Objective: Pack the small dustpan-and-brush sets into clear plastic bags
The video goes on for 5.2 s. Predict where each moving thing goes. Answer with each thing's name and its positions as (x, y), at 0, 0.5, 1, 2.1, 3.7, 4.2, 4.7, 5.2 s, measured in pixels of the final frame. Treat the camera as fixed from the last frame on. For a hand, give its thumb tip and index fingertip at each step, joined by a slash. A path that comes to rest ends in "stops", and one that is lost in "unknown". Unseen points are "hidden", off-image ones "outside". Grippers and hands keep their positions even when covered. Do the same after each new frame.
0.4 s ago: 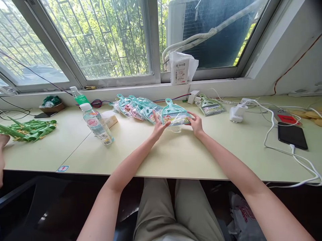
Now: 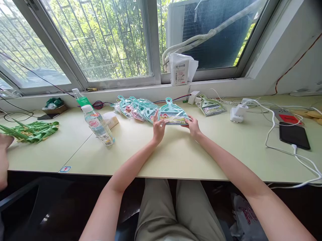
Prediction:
teal dustpan-and-brush set in clear bag: (173, 114) (173, 118) hidden (156, 114) stops
light green dustpan: (212, 106) (212, 106) (212, 106) (174, 114) (190, 114) (175, 122) (176, 132) (173, 132)
green hand brush with grey bristles: (212, 107) (212, 107) (212, 107) (173, 115) (190, 115) (173, 125) (175, 133) (202, 121)
colourful paper label card: (214, 110) (214, 110) (214, 110) (179, 120) (194, 118) (188, 132) (221, 122) (221, 122)
clear plastic bag: (212, 106) (212, 106) (212, 106) (177, 114) (121, 118) (130, 122) stops
left hand: (168, 120)/(168, 122) (165, 122)/(156, 112) (165, 127)/(167, 122) (163, 118)/(166, 113) (118, 118)/(108, 115) (166, 118)/(168, 117) (170, 121)/(174, 121) (162, 123)/(165, 126)
right hand: (184, 118)/(185, 116) (178, 123)/(180, 118) unknown

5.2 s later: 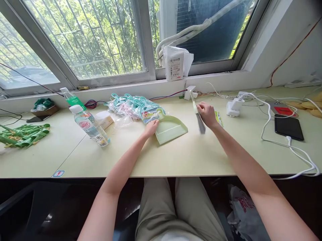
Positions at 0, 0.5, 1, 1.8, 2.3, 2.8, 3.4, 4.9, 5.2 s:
light green dustpan: (170, 129) (169, 133) (172, 135) (183, 133) (180, 133) (168, 123) (168, 122) (177, 119) (177, 120)
green hand brush with grey bristles: (198, 116) (195, 127) (192, 129) (182, 137) (178, 134) (168, 123) (169, 124) (176, 119) (177, 120)
colourful paper label card: (218, 119) (218, 119) (218, 119) (218, 119) (218, 119) (205, 115) (191, 110) (181, 123) (181, 124)
left hand: (158, 121)/(161, 123) (159, 124)/(158, 127) (163, 128)/(162, 131) (168, 132)/(173, 131) (174, 128)/(175, 124) (164, 123)/(163, 118) (164, 123)/(162, 118) (127, 123)/(128, 121) (135, 122)/(132, 121)
right hand: (194, 108)/(190, 113) (193, 120)/(197, 121) (184, 120)/(188, 121) (172, 130)/(175, 130) (178, 118)/(179, 117) (197, 118)/(196, 116) (192, 108)/(189, 107) (178, 122)/(181, 120) (178, 122)/(181, 120)

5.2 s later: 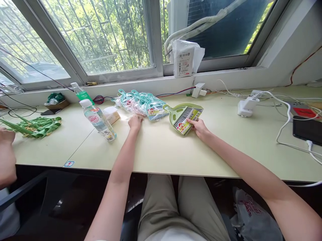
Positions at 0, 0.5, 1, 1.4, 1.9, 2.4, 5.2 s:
light green dustpan: (185, 117) (194, 113) (192, 110) (186, 117) (183, 119) (182, 113) (188, 113)
green hand brush with grey bristles: (184, 117) (193, 113) (191, 110) (187, 117) (182, 118) (182, 113) (188, 113)
colourful paper label card: (189, 121) (198, 117) (198, 114) (194, 120) (185, 124) (186, 120) (196, 114)
clear plastic bag: (134, 118) (160, 103) (162, 111) (161, 112) (172, 107) (180, 102) (187, 110)
left hand: (141, 118)/(138, 117) (158, 117)/(164, 111) (159, 120)/(164, 119) (157, 116)/(158, 116) (170, 117)/(170, 114) (172, 113)/(175, 113) (193, 128)/(201, 125)
right hand: (185, 119)/(188, 118) (194, 116)/(198, 115) (195, 114)/(197, 111) (191, 119)/(192, 116) (184, 120)/(185, 119) (184, 118)/(187, 116) unknown

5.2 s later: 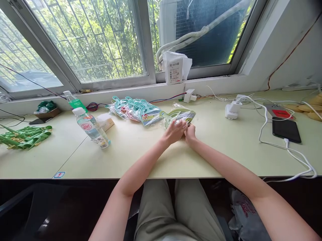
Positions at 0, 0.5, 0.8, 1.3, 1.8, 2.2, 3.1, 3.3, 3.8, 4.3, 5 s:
light green dustpan: (180, 118) (178, 118) (183, 116) (179, 116) (174, 121) (176, 118) (175, 120) (177, 120) (180, 118) (154, 116) (156, 117)
green hand brush with grey bristles: (180, 118) (178, 118) (183, 116) (179, 117) (174, 122) (176, 119) (175, 121) (177, 121) (180, 119) (154, 117) (157, 118)
colourful paper label card: (186, 118) (185, 118) (190, 118) (183, 120) (177, 125) (178, 123) (177, 125) (179, 124) (182, 123) (157, 120) (160, 121)
clear plastic bag: (178, 115) (177, 116) (182, 114) (179, 114) (175, 119) (177, 117) (176, 119) (177, 119) (180, 118) (154, 117) (157, 119)
left hand: (185, 132)/(191, 128) (185, 131)/(192, 123) (188, 135)/(197, 125) (176, 128)/(177, 127) (174, 129)/(174, 127) (170, 127)/(174, 122) (169, 125)/(172, 126) (171, 125)/(173, 125) (171, 123)/(171, 122) (128, 118)/(128, 114) (129, 121)/(132, 119)

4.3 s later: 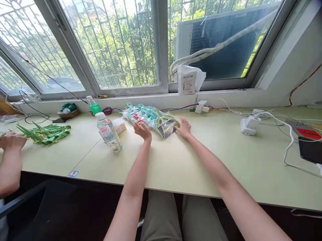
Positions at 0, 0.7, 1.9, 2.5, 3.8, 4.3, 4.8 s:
light green dustpan: (166, 124) (168, 125) (181, 131) (177, 121) (195, 128) (189, 126) (185, 130)
green hand brush with grey bristles: (166, 125) (169, 126) (181, 132) (177, 121) (195, 128) (189, 127) (185, 131)
colourful paper label card: (169, 128) (171, 129) (180, 135) (181, 125) (203, 129) (196, 131) (214, 129)
clear plastic bag: (166, 125) (169, 127) (181, 132) (179, 120) (133, 130) (136, 133) (136, 133)
left hand: (141, 124)/(142, 120) (142, 126)/(145, 125) (178, 130)/(178, 130) (170, 129)/(171, 126) (137, 123)/(135, 120) (186, 131)/(178, 122) (180, 133)/(177, 125)
right hand: (175, 125)/(178, 118) (195, 133)/(192, 136) (188, 133)/(182, 133) (185, 133)/(181, 136) (197, 128)/(202, 126) (192, 127)/(196, 126) (209, 129)/(214, 126)

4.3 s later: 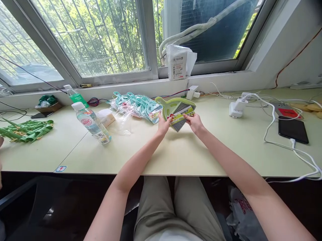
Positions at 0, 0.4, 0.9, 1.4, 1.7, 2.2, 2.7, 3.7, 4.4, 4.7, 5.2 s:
light green dustpan: (178, 112) (174, 117) (182, 128) (174, 126) (172, 128) (173, 128) (177, 128) (179, 135) (178, 125) (171, 117) (173, 120)
green hand brush with grey bristles: (179, 114) (175, 119) (181, 126) (199, 115) (204, 123) (204, 126) (207, 117) (177, 134) (178, 126) (172, 119) (173, 121)
colourful paper label card: (181, 115) (201, 113) (223, 116) (223, 116) (223, 116) (223, 116) (223, 116) (223, 116) (199, 117) (196, 113) (172, 125)
left hand: (175, 118)/(167, 110) (170, 120)/(166, 113) (173, 118)/(176, 120) (162, 120)/(164, 122) (158, 117)/(158, 120) (163, 122)/(160, 123) (164, 121)/(165, 121) (177, 125)/(177, 126) (173, 124)/(172, 120) (167, 118)/(164, 115) (173, 123)/(169, 115)
right hand: (181, 113)/(185, 112) (199, 114)/(204, 111) (183, 114)/(185, 119) (197, 106)/(194, 111) (204, 116)/(206, 117) (200, 119)/(206, 121) (202, 110)/(205, 108) (175, 125)/(177, 124) (197, 118)/(198, 116) (196, 110)/(196, 107) (171, 123)/(169, 115)

